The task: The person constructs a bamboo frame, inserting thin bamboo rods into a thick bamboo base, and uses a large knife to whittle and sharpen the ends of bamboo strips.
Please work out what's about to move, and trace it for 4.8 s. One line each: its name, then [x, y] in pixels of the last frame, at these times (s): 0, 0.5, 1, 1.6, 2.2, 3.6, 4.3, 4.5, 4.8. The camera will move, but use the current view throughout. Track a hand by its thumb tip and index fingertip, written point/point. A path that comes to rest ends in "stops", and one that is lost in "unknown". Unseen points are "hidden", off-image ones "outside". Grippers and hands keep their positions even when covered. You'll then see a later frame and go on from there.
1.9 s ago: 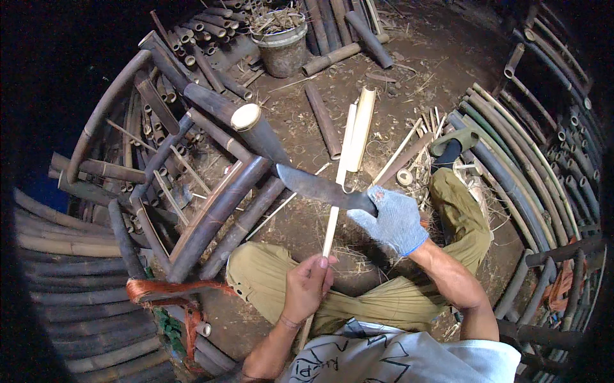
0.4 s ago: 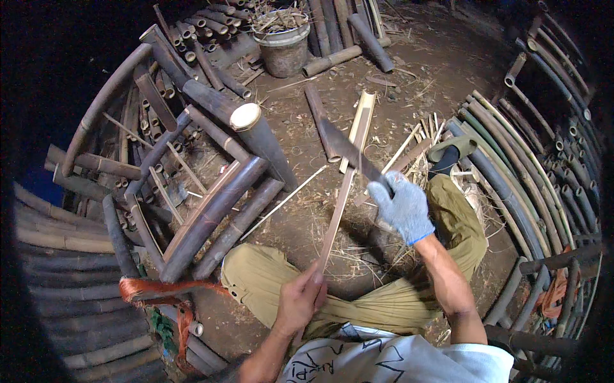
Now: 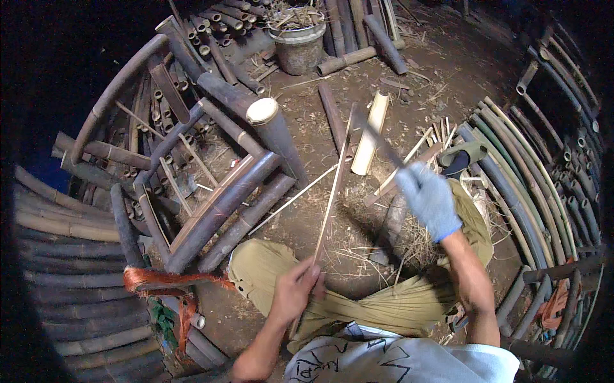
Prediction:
large knife: [386, 148] [353, 184] [337, 222] [426, 160] [437, 118] [378, 146] [330, 210] [406, 134] [337, 199]
thin bamboo strip: [328, 211] [347, 207] [344, 205] [333, 245] [341, 221] [346, 228] [326, 218] [342, 248] [319, 231]
left hand: [317, 267]/[325, 266] [336, 258]/[337, 244] [321, 274]/[323, 261] [310, 299]/[314, 281] [312, 294]/[318, 277] [324, 280]/[329, 261] [311, 277]/[309, 265] [308, 302]/[309, 289] [303, 270]/[315, 252]
right hand: [400, 177]/[411, 181] [378, 203]/[395, 200] [366, 236]/[384, 226] [421, 175]/[427, 183] [425, 164]/[426, 173] [388, 180]/[399, 182] [357, 225]/[377, 218] [408, 165]/[417, 175] [363, 227]/[377, 220]

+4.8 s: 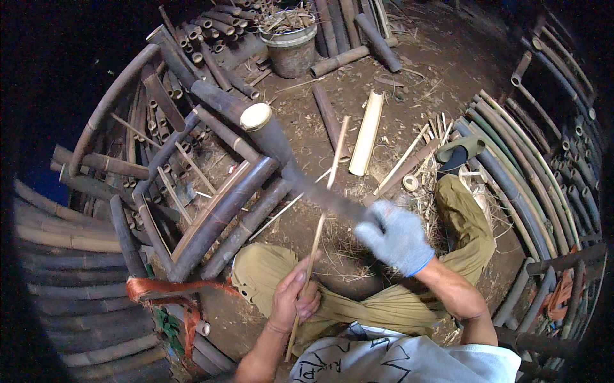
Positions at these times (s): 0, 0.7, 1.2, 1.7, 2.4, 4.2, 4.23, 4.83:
large knife: [334, 202] [334, 203] [398, 198] [405, 212] [399, 209] [401, 213] [401, 211] [374, 223]
thin bamboo strip: [318, 235] [330, 254] [240, 182] [216, 189] [207, 198] [213, 203] [213, 202] [209, 209]
left hand: [303, 274]/[315, 255] [309, 302]/[322, 284] [214, 230]/[213, 223] [196, 204]/[199, 214] [222, 175]/[225, 156] [191, 232]/[183, 235] [191, 233]/[183, 236] [221, 199]/[214, 202]
right hand: [361, 229]/[376, 220] [366, 218]/[381, 208] [407, 215]/[415, 212] [412, 231]/[419, 221] [408, 235]/[414, 226] [411, 235]/[418, 224] [412, 234]/[419, 221] [251, 210]/[259, 207]

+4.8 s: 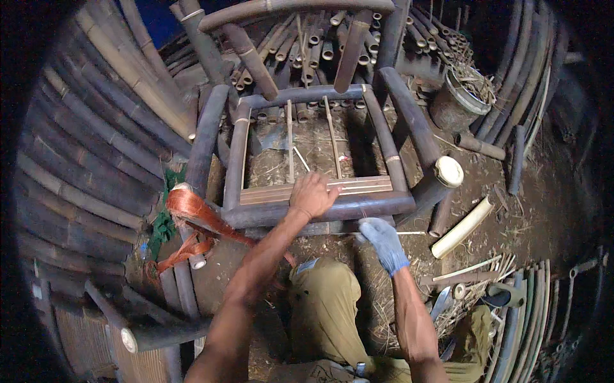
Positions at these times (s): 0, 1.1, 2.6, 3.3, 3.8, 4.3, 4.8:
left hand: [338, 189]/[324, 181] [384, 213]/[385, 176] [363, 172]/[351, 157] [333, 176]/[331, 171] [338, 186]/[337, 189] [340, 186]/[338, 188] [304, 190]/[291, 182]
right hand: [362, 226]/[364, 225] [508, 208]/[510, 176] [554, 286]/[555, 283] [360, 190]/[374, 186] [375, 168]/[376, 173] [342, 232]/[350, 235] [455, 237]/[441, 239]

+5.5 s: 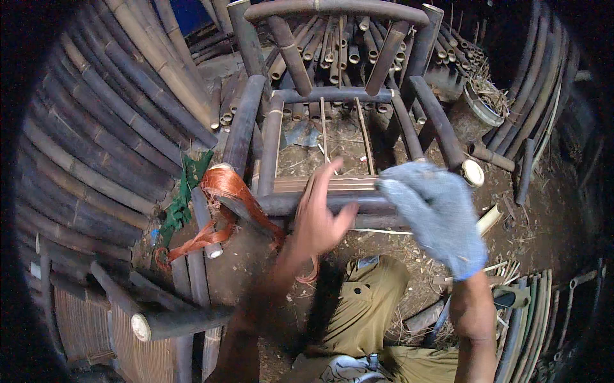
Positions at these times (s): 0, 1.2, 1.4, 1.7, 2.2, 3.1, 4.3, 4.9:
large knife: [442, 318] [442, 318] [442, 318] [442, 318] hidden hidden [452, 307] [531, 289]
thin bamboo strip: [491, 266] [491, 266] [491, 266] [491, 266] hidden hidden [490, 266] [523, 285]
left hand: [352, 198]/[342, 167] [331, 157]/[335, 163] [311, 154]/[308, 148] [398, 259]/[398, 253] [314, 170]/[311, 168] [325, 177]/[320, 172] [442, 269]/[439, 268] [450, 295]/[451, 290]
right hand: [390, 189]/[387, 180] [345, 169]/[349, 170] [466, 202]/[469, 199] [459, 174]/[453, 178] [427, 94]/[406, 84] [389, 233]/[395, 240] [422, 331]/[427, 330] [493, 299]/[506, 292]

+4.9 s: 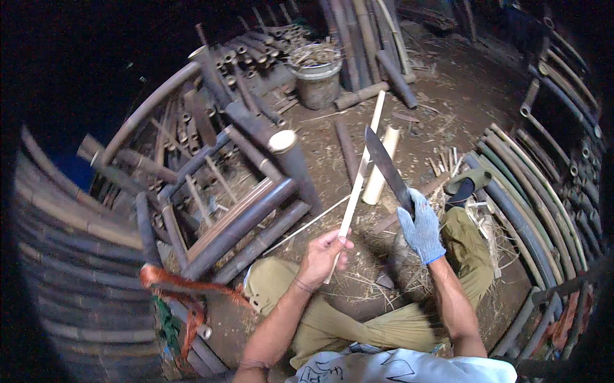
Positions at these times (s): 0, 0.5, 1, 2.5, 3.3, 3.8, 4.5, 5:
large knife: [390, 172] [316, 225] [382, 160] [324, 237] [353, 190] [327, 234] [417, 160] [368, 219]
thin bamboo strip: [359, 182] [324, 217] [336, 285] [313, 227] [336, 265] [314, 230] [331, 272] [304, 307]
left hand: [343, 241]/[349, 235] [318, 282]/[320, 278] [303, 352]/[304, 345] [310, 273]/[316, 267] [311, 332]/[319, 321] [313, 278]/[317, 277] [302, 347]/[304, 336] [335, 273]/[327, 255]
right hand: [400, 209]/[410, 191] [338, 239]/[356, 234] [393, 180]/[403, 188] [349, 258]/[362, 252] [365, 215]/[376, 220] [355, 252]/[370, 250] [421, 181]/[428, 200] [350, 227]/[352, 238]

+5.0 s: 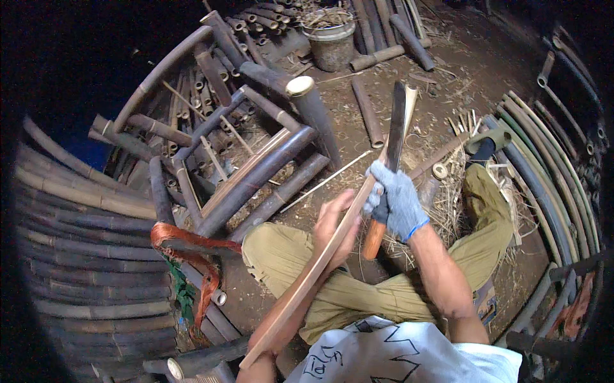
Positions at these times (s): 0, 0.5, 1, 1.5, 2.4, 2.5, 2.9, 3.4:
large knife: [394, 144] [338, 208] [417, 108] [359, 157] [343, 185] [380, 141] [343, 192] [438, 104]
thin bamboo strip: [324, 254] [344, 198] [353, 226] [355, 203] [350, 215] [354, 235] [347, 205] [374, 235]
left hand: [358, 214]/[350, 192] [341, 231]/[345, 223] [330, 283]/[337, 275] [348, 239]/[351, 222] [334, 248]/[347, 232] [328, 270]/[342, 255] [338, 230]/[345, 218] [343, 286]/[351, 270]
right hand: [374, 164]/[376, 177] [363, 224]/[383, 214] [425, 139]/[434, 153] [379, 188]/[395, 192] [374, 197]/[390, 191] [398, 166]/[411, 167] [370, 216]/[389, 208] [440, 137]/[443, 134]

